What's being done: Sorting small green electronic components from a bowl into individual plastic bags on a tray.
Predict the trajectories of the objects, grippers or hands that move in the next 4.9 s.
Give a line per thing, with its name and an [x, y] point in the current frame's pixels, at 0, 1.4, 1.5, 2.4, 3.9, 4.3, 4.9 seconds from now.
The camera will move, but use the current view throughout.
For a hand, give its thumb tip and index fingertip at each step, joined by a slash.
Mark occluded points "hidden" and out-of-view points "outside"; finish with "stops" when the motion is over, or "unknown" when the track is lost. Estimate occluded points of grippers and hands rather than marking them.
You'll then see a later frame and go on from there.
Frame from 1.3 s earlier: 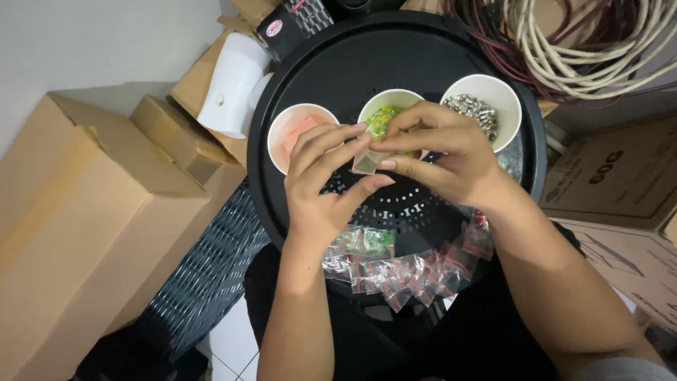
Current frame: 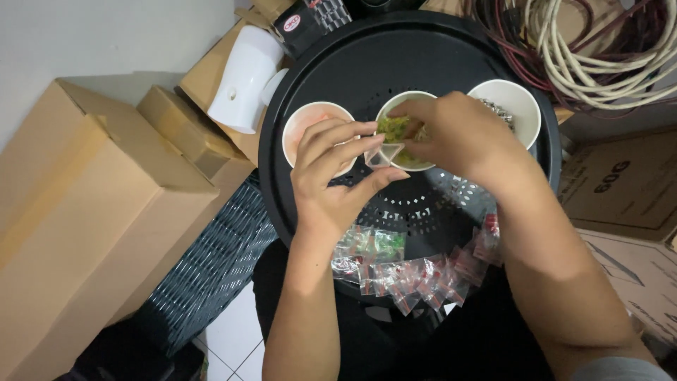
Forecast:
left hand: [406, 168]/[380, 136] [416, 173]/[389, 133] [411, 169]/[385, 132] [408, 166]/[381, 131] [405, 166]/[381, 135] [405, 165]/[380, 129] [365, 145]/[355, 102]
right hand: [411, 144]/[397, 120] [425, 122]/[420, 115] [432, 107]/[427, 102] [403, 145]/[407, 139] [406, 146]/[408, 133] [405, 145]/[406, 130] [431, 109]/[426, 100]

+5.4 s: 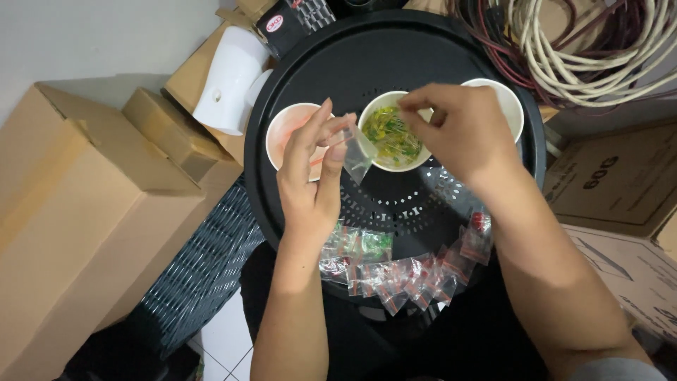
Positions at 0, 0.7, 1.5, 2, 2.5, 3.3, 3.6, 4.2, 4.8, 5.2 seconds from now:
small clear zip bag: [355, 152] [343, 148] [358, 146] [367, 150] [361, 150] [349, 127] [347, 113] stops
left hand: [340, 146]/[328, 104] [337, 145]/[313, 101] [377, 158]/[343, 111] [382, 166]/[348, 117] [354, 148]/[340, 111] [331, 149]/[304, 102] [360, 151]/[333, 118] [356, 151]/[327, 113] [352, 147]/[304, 103] [352, 149]/[309, 107]
right hand: [412, 115]/[403, 102] [375, 136]/[367, 120] [407, 109]/[399, 90] [397, 139]/[412, 109] [396, 126]/[395, 109] [374, 154]/[369, 118] [384, 140]/[378, 110] [378, 136]/[385, 93] [389, 124]/[392, 83] [375, 144]/[373, 109]

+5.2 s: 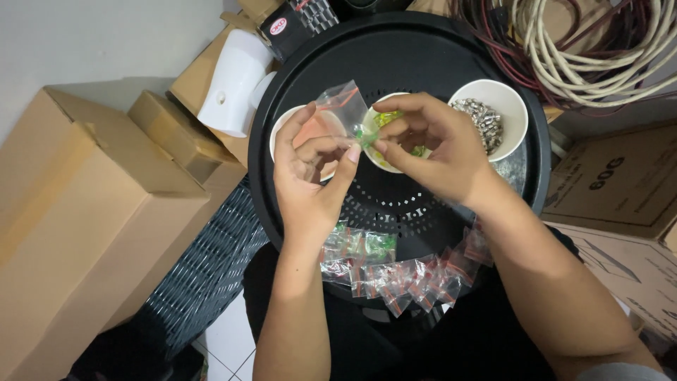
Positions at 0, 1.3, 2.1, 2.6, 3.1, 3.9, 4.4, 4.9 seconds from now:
small clear zip bag: [347, 112] [348, 106] [349, 108] [352, 112] [366, 122] [359, 144] [345, 143] [351, 153]
left hand: [355, 150]/[313, 109] [362, 152]/[319, 108] [356, 147]/[317, 107] [354, 147]/[316, 106] [366, 150]/[327, 107] [353, 145]/[355, 139] [333, 147]/[336, 141] [320, 172]/[331, 129]
right hand: [378, 145]/[376, 111] [379, 136]/[379, 137] [380, 139]/[381, 140] [377, 144]/[376, 145] [379, 153]/[386, 103] [378, 161]/[372, 122] [379, 151]/[369, 132] [387, 152]/[373, 142]

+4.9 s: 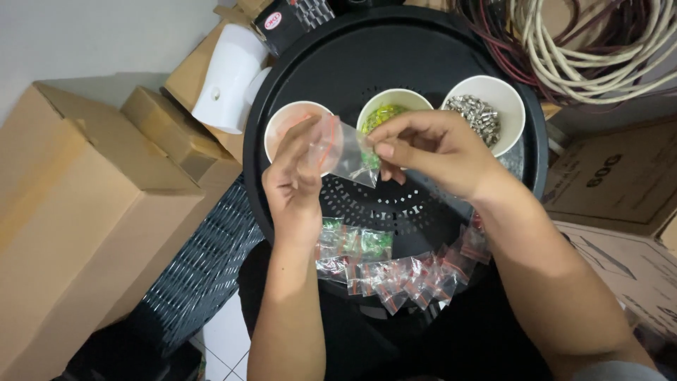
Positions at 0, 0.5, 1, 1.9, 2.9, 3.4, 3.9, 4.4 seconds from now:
small clear zip bag: [345, 151] [337, 167] [344, 169] [351, 168] [355, 162] [341, 164] [338, 155] [338, 154]
left hand: [313, 171]/[325, 127] [343, 205]/[327, 132] [376, 189]/[348, 143] [375, 179]/[351, 140] [381, 172]/[356, 135] [323, 155]/[342, 125] [328, 156]/[333, 114] [333, 157]/[333, 118]
right hand: [382, 150]/[368, 140] [380, 140]/[365, 127] [381, 148]/[370, 135] [394, 129]/[379, 110] [406, 120]/[395, 107] [407, 118]/[397, 96] [405, 118]/[392, 101] [408, 118]/[401, 97]

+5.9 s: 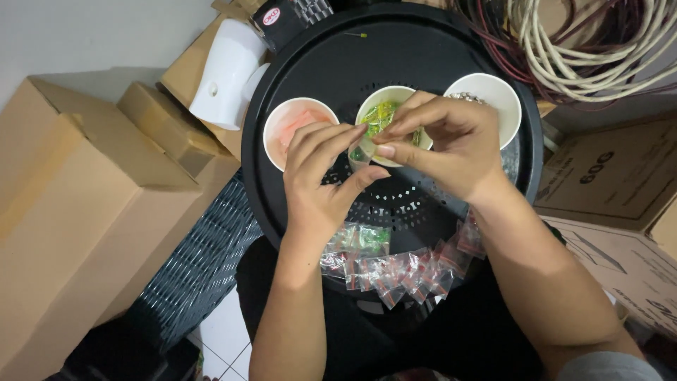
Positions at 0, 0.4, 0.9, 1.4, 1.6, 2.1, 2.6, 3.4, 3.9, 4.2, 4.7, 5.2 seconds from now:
small clear zip bag: [362, 150] [355, 137] [350, 124] [353, 116] [353, 115] [359, 127] [360, 83] [340, 111] [337, 116] [337, 113] [336, 113] [343, 111]
left hand: [387, 168]/[364, 130] [383, 158]/[352, 116] [377, 136]/[355, 106] [380, 132]/[355, 99] [380, 131]/[355, 97] [391, 145]/[358, 103] [365, 81]/[370, 47] [312, 92]/[352, 70] [306, 86]/[344, 66] [299, 82]/[347, 66] [306, 82]/[342, 65] [377, 127]/[357, 75]
right hand: [379, 153]/[393, 134] [379, 143]/[394, 125] [382, 72]/[387, 65] [368, 38]/[381, 40] [381, 36]/[392, 39] [423, 131]/[422, 126] [400, 139]/[404, 145] [383, 142]/[385, 130] [389, 104]/[381, 90] [395, 100]/[391, 82] [384, 107]/[383, 75] [405, 91]/[410, 67]

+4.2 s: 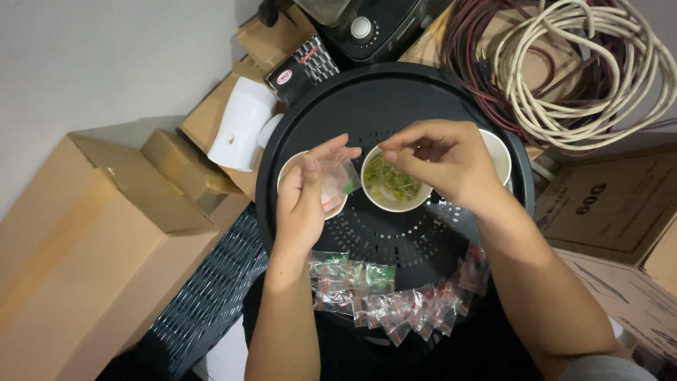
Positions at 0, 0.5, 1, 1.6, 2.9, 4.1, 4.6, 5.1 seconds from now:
small clear zip bag: [340, 178] [339, 177] [344, 176] [342, 176] [344, 176] [343, 177] [353, 176] [357, 176]
left hand: [308, 156]/[347, 137] [314, 155]/[343, 135] [373, 189]/[355, 146] [372, 185]/[354, 146] [371, 187]/[356, 149] [371, 189]/[352, 147] [377, 190]/[357, 155] [379, 192]/[356, 157]
right hand: [388, 163]/[385, 149] [380, 169]/[378, 143] [397, 158]/[400, 139] [397, 175]/[388, 168] [386, 171]/[376, 166] [383, 162]/[376, 156] [404, 141]/[414, 109] [377, 171]/[380, 147]

